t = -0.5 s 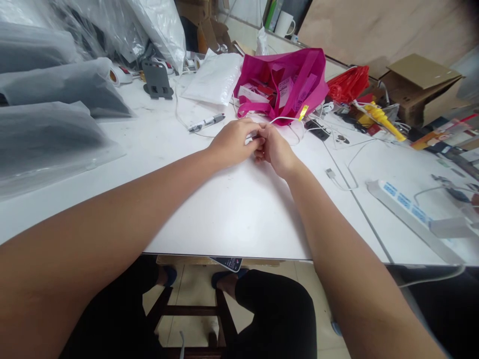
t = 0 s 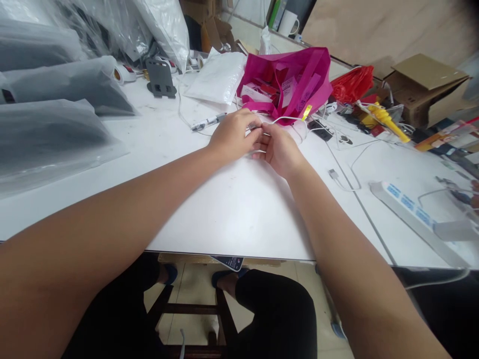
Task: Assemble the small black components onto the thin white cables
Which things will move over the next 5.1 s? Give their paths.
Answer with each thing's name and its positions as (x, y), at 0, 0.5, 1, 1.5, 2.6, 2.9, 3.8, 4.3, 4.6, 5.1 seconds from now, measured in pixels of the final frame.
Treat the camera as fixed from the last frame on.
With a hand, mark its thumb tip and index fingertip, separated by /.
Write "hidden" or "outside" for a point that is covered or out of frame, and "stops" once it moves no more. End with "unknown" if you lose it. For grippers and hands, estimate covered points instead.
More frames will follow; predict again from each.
left hand: (258, 133)/(263, 132) (259, 127)/(264, 128) (263, 132)/(266, 130) (267, 120)/(261, 141) (269, 95)/(261, 137) (268, 91)/(259, 135) (269, 98)/(258, 136) stops
right hand: (259, 117)/(255, 131) (260, 121)/(259, 126) (262, 122)/(265, 127) (264, 114)/(268, 120) (261, 111)/(261, 118) (261, 113)/(261, 116) (264, 116)/(259, 115) stops

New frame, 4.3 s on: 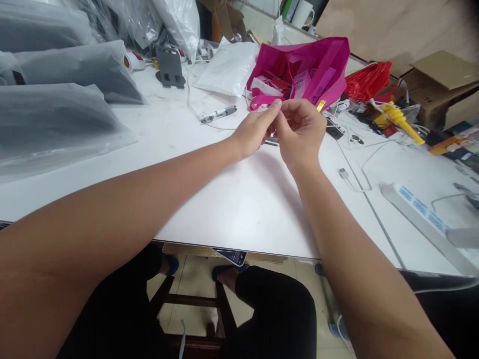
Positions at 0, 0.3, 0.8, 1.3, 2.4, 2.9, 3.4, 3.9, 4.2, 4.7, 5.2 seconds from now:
thin black pen refill: hidden hidden hidden hidden hidden hidden (267, 144) (276, 153) (280, 141) (304, 98) (308, 97)
left hand: (284, 91)/(268, 128) (285, 91)/(270, 129) (283, 90)/(271, 131) (278, 72)/(262, 117) (247, 69)/(246, 105) (252, 73)/(246, 108) (264, 82)/(250, 113) (266, 77)/(251, 114) (269, 81)/(255, 113) (285, 117)/(273, 138) (295, 109)/(275, 137)
right hand: (276, 107)/(271, 110) (275, 105)/(270, 109) (274, 105)/(269, 110) (288, 105)/(279, 112) (256, 145)/(253, 142) (276, 145)/(265, 142) (276, 150)/(274, 154) (280, 163)/(285, 165) (277, 150)/(281, 152) (302, 95)/(294, 105) (296, 96)/(291, 108)

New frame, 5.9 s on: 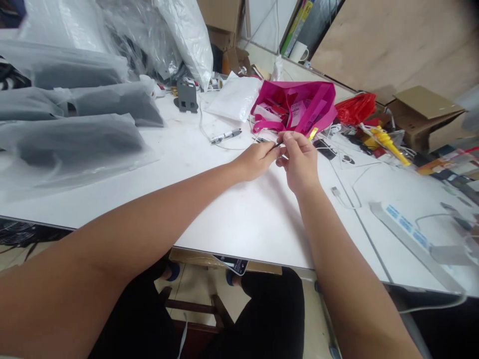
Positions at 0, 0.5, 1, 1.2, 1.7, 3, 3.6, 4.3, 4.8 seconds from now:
thin black pen refill: (277, 146) (277, 145) (279, 145) (279, 145) (277, 145) (268, 134) (268, 141) (275, 146) (274, 149)
dark grey pen barrel: (271, 157) (271, 157) (271, 157) (271, 157) (271, 157) (271, 157) (275, 157) (290, 141) (293, 138)
left hand: (281, 148)/(278, 160) (281, 149)/(279, 161) (282, 148)/(279, 160) (281, 149)/(280, 159) (280, 147)/(280, 159) (271, 138)/(265, 154) (274, 143)/(266, 157) (275, 151)/(267, 162) (274, 153)/(266, 165)
right hand: (283, 132)/(278, 139) (280, 134)/(275, 140) (284, 134)/(276, 138) (284, 134)/(276, 140) (285, 134)/(274, 140) (286, 158)/(280, 149) (277, 160)/(274, 154) (300, 131)/(288, 139) (305, 128)/(294, 132)

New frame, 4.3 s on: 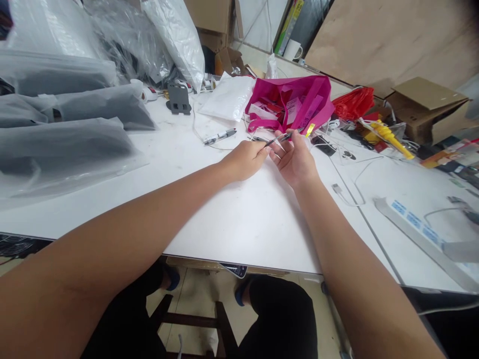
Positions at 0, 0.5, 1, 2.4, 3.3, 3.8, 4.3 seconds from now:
thin black pen refill: (269, 144) (269, 146) (258, 133) (241, 120) (247, 126) (250, 124) (267, 136)
dark grey pen barrel: (285, 137) (288, 134) (293, 140) (280, 153) (272, 154) (274, 152) (297, 139)
left hand: (270, 148)/(263, 161) (269, 151)/(262, 163) (260, 136)/(256, 151) (244, 124)/(244, 139) (250, 127)/(248, 142) (251, 128)/(249, 143) (266, 140)/(258, 153)
right hand: (295, 126)/(284, 135) (301, 123)/(289, 127) (300, 131)/(297, 135) (276, 154)/(270, 149) (268, 153)/(265, 152) (269, 152)/(268, 152) (281, 131)/(289, 143)

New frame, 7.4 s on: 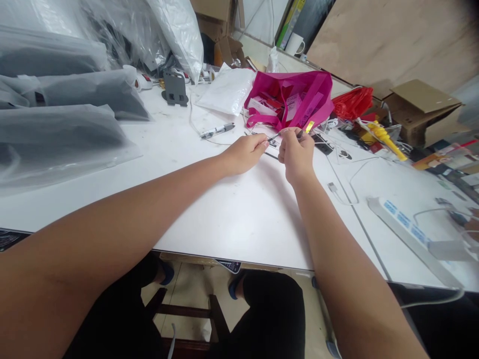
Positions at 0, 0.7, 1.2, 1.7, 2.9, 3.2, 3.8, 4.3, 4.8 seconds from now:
dark grey pen barrel: hidden (293, 137) (287, 141) (297, 138) (280, 141) (271, 142) (269, 143) (267, 132) (273, 132)
left hand: (267, 143)/(258, 152) (266, 141)/(258, 151) (265, 140)/(258, 150) (268, 146)/(260, 155) (269, 150)/(263, 158) (272, 149)/(267, 157) (271, 148)/(272, 151) (269, 138)/(267, 146) (268, 138)/(268, 145)

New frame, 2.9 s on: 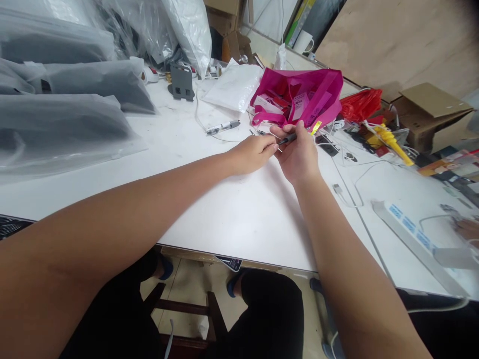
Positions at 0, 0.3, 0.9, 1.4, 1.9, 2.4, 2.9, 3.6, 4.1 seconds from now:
dark grey pen barrel: (288, 139) (278, 140) (277, 141) (275, 130) (281, 130) (273, 128) (263, 118) (270, 116) (271, 117)
left hand: (276, 148)/(269, 156) (279, 147)/(273, 155) (278, 146)/(278, 149) (277, 136)/(274, 144) (275, 136)/(275, 143) (271, 132)/(267, 143) (262, 132)/(258, 137) (264, 138)/(267, 133) (266, 135)/(267, 136)
right hand: (307, 110)/(286, 131) (297, 112)/(274, 133) (294, 112)/(271, 131) (283, 119)/(279, 132) (280, 121)/(281, 134) (280, 123)/(279, 132) (271, 136)/(282, 129) (267, 134)/(278, 128) (268, 134)/(280, 128)

